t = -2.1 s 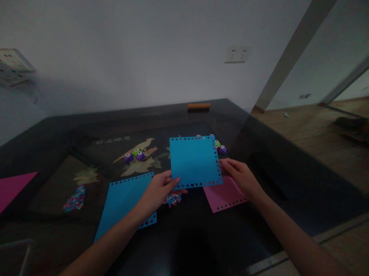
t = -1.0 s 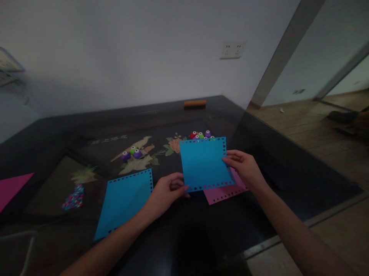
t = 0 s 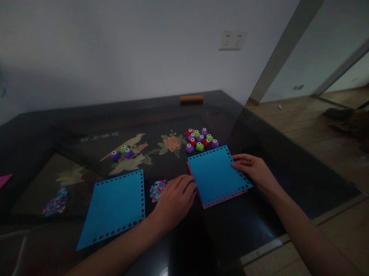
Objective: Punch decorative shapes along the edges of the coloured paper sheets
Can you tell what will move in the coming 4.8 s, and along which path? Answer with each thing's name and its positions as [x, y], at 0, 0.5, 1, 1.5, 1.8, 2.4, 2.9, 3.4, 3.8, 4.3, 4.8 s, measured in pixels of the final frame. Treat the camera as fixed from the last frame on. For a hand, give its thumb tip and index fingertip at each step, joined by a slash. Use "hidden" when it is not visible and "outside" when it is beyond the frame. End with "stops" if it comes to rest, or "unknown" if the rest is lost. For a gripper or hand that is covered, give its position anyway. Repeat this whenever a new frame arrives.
left hand: [194, 191]/[197, 188] [194, 193]/[199, 180] [194, 193]/[200, 183] [192, 193]/[200, 184] [193, 193]/[200, 183] [191, 194]/[200, 182] [194, 194]/[203, 185] [117, 171]/[124, 165] [102, 184]/[109, 177] [113, 199]/[112, 175] [112, 199]/[111, 179]
right hand: [231, 164]/[231, 158] [228, 166]/[229, 160] [229, 167]/[229, 160] [229, 167]/[229, 160] [229, 166]/[229, 159] [231, 166]/[230, 162] [233, 162]/[231, 161] [233, 160]/[232, 160] [202, 164]/[201, 165] [137, 185]/[137, 167] [136, 186]/[135, 173]

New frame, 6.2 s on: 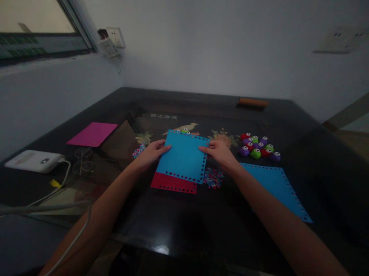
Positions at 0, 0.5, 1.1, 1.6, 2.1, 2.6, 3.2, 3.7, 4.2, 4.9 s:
blue punched paper sheet: [184, 156] [218, 173] [223, 164] [229, 161] [241, 154] [239, 154] [245, 150] [247, 150] [252, 148] [252, 150]
purple craft punch: [178, 134] [178, 134] [178, 134] [178, 134] [177, 134] [176, 134] [185, 138] [201, 165] [207, 170] [209, 169]
left hand: [173, 147]/[174, 145] [199, 172]/[196, 181] [203, 167]/[202, 176] [177, 141]/[178, 139] [178, 138]/[178, 131] [179, 137]/[178, 135] [190, 142]/[187, 140] [210, 170]/[208, 165] [211, 172]/[209, 164] [213, 174]/[208, 169]
right hand: [198, 148]/[204, 152] [233, 163]/[231, 163] [226, 178]/[222, 168] [230, 173]/[229, 171] [238, 168]/[236, 171] [237, 170]/[235, 166] [241, 166]/[239, 164] [243, 165]/[240, 164] [245, 164]/[244, 166] [242, 166]/[242, 166]

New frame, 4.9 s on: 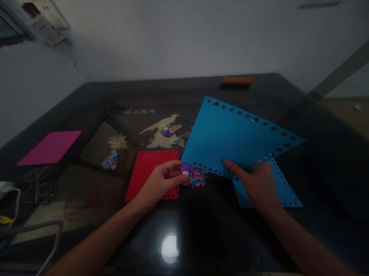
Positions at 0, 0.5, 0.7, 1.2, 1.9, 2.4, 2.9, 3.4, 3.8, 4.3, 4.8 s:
blue punched paper sheet: [233, 140] [232, 140] [231, 140] [226, 146] [223, 146] stops
right hand: [224, 160]/[225, 159] [223, 160]/[224, 156] [223, 161]/[225, 155] [219, 164]/[219, 161] [217, 166]/[218, 165] [217, 166]/[216, 164] [217, 167]/[218, 164] [216, 167]/[217, 163] [216, 167]/[218, 161] [216, 167]/[218, 164] [216, 167]/[217, 161]

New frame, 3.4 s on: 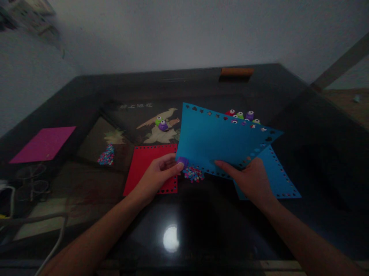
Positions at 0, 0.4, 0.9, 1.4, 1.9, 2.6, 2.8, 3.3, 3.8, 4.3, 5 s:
blue punched paper sheet: [221, 141] [221, 141] [221, 141] [221, 140] [222, 140] [225, 143] [227, 145] [231, 143] [239, 138] [240, 138] [242, 136]
purple craft punch: [182, 163] [183, 162] [182, 163] [182, 163] [182, 164] [189, 170] [190, 171] [193, 173] [192, 175] [187, 174] [186, 172]
left hand: [186, 164]/[187, 159] [185, 164]/[187, 159] [186, 165]/[188, 158] [185, 165]/[188, 160] [187, 165]/[189, 161] [193, 173]/[193, 167] [194, 175]/[192, 168] [196, 181]/[196, 170] [193, 185]/[197, 171] [186, 182]/[192, 167] [185, 181]/[192, 166]
right hand: [216, 161]/[216, 157] [215, 161]/[217, 155] [215, 161]/[217, 158] [215, 162]/[216, 155] [215, 160]/[216, 155] [221, 163]/[223, 165] [223, 163]/[223, 160] [225, 162]/[225, 157] [229, 160]/[230, 154] [230, 159]/[231, 155] [230, 159]/[232, 159]

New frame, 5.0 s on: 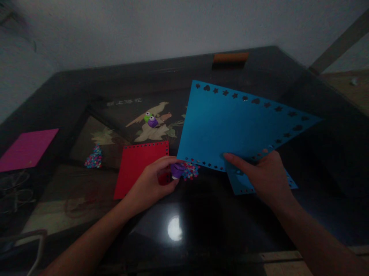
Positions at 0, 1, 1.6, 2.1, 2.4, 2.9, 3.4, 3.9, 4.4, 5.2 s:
blue punched paper sheet: [235, 129] [225, 140] [282, 157] [280, 160] [282, 159] [281, 161] [274, 162] [264, 160] [261, 162] [258, 163]
purple craft punch: [176, 171] [171, 160] [170, 155] [210, 109] [212, 107] [214, 110] [217, 113] stops
left hand: [178, 180]/[185, 164] [177, 166]/[178, 151] [176, 160]/[176, 148] [214, 113]/[214, 108] [218, 108]/[215, 106] [220, 111]/[215, 109] [216, 112]/[215, 108] [219, 163]/[224, 158] [224, 174]/[230, 162] [225, 176]/[230, 164]
right hand: [223, 154]/[226, 153] [239, 139]/[235, 136] [296, 146]/[292, 141] [297, 149]/[288, 142] [298, 148]/[291, 142] [295, 150]/[292, 142] [288, 150]/[285, 142] [280, 149]/[279, 143] [272, 151]/[273, 144] [268, 152]/[271, 146]

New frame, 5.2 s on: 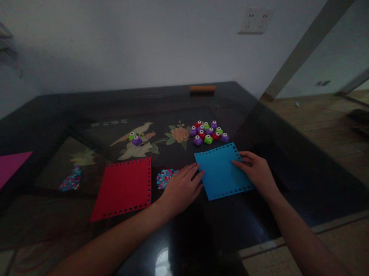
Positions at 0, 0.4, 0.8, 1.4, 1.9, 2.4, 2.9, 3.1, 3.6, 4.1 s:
left hand: [201, 185]/[205, 173] [200, 185]/[204, 173] [200, 185]/[204, 173] [201, 185]/[204, 172] [201, 183]/[205, 173] [144, 163]/[151, 156] [113, 166]/[116, 158] [118, 176]/[119, 159] [122, 182]/[123, 162] [117, 174]/[116, 153]
right hand: [231, 160]/[234, 156] [231, 160]/[235, 154] [236, 159]/[239, 150] [236, 162]/[236, 153] [239, 159]/[238, 154] [241, 158]/[240, 155] [218, 156]/[216, 153] [165, 164]/[160, 159] [143, 174]/[142, 158] [145, 174]/[142, 159]

